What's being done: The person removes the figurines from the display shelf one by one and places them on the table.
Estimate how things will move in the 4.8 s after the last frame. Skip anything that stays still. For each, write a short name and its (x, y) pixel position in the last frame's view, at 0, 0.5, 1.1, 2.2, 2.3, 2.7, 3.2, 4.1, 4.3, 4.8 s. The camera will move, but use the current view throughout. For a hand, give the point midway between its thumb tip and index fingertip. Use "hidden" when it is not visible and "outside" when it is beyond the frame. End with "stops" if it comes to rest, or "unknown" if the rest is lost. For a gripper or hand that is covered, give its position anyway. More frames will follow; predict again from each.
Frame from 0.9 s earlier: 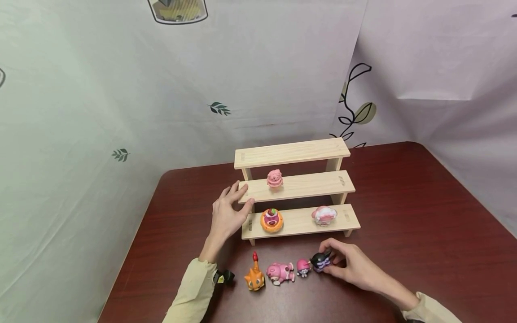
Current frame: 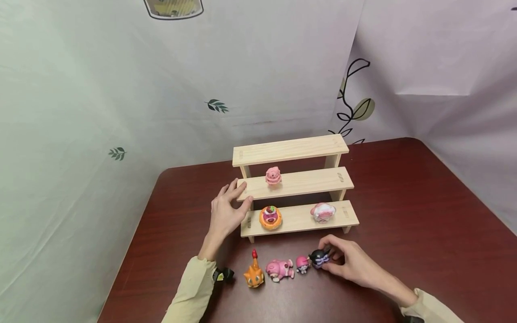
right hand: (319, 263) (320, 262) (322, 261) (328, 263) (328, 263) (327, 264) (336, 255) (305, 194) (299, 188) (282, 178)

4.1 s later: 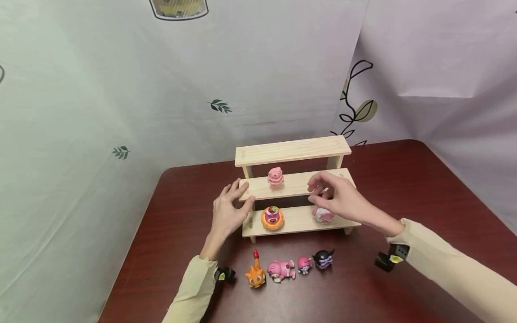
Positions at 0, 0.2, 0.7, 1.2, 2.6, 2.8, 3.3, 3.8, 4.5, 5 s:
pink rose-shaped bear figurine: (275, 177) (275, 177) (275, 177) (275, 177) (277, 177) (281, 178) (292, 181) (302, 186) (317, 194) (328, 199)
right hand: (307, 195) (301, 189) (285, 178) (277, 177) (272, 180) (275, 180) (287, 184) (298, 191) (312, 199) (324, 203)

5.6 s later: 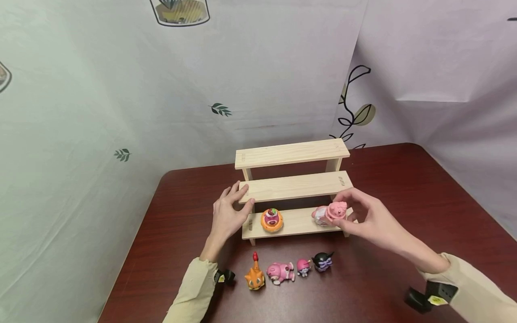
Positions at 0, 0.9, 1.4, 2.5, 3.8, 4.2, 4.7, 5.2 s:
pink rose-shaped bear figurine: (336, 212) (348, 225) (346, 236) (345, 251) (343, 255) stops
right hand: (333, 215) (345, 229) (343, 241) (341, 256) (341, 259) (348, 247) (341, 223) (330, 217)

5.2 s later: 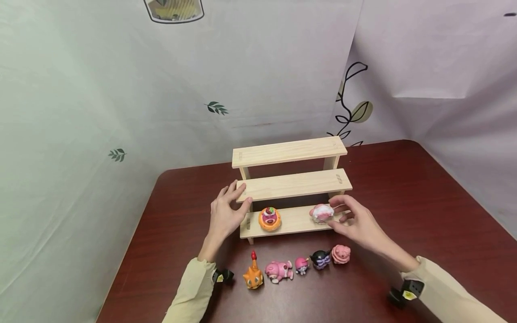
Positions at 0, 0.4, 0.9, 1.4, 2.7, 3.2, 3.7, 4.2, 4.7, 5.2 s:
pink and white figurine: (322, 214) (322, 213) (321, 213) (322, 213) (335, 217) (344, 222) (353, 227) (359, 232) (364, 237) (366, 240)
right hand: (328, 215) (323, 215) (318, 214) (318, 216) (330, 219) (341, 223) (348, 228) (356, 233) (361, 239) (363, 243)

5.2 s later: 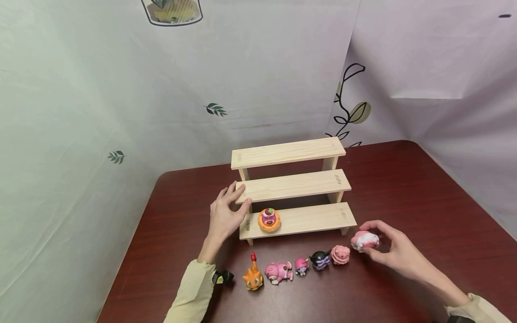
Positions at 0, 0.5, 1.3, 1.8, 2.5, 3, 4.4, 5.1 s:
right hand: (362, 243) (361, 245) (358, 248) (358, 250) (363, 242) (332, 222) (270, 218) (263, 221)

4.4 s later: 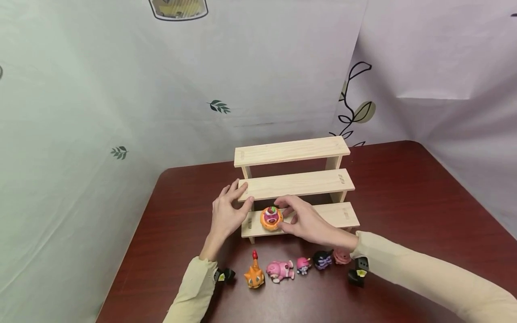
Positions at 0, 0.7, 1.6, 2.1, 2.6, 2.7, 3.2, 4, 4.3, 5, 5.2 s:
magenta bear in orange tart figurine: (271, 218) (272, 219) (280, 219) (295, 219) (313, 215) (316, 215) (335, 216) (363, 218) (372, 219) (386, 225) (387, 229)
right hand: (273, 217) (266, 219) (275, 220) (291, 221) (310, 218) (314, 218) (333, 218) (363, 222) (373, 224) (388, 228) (389, 231)

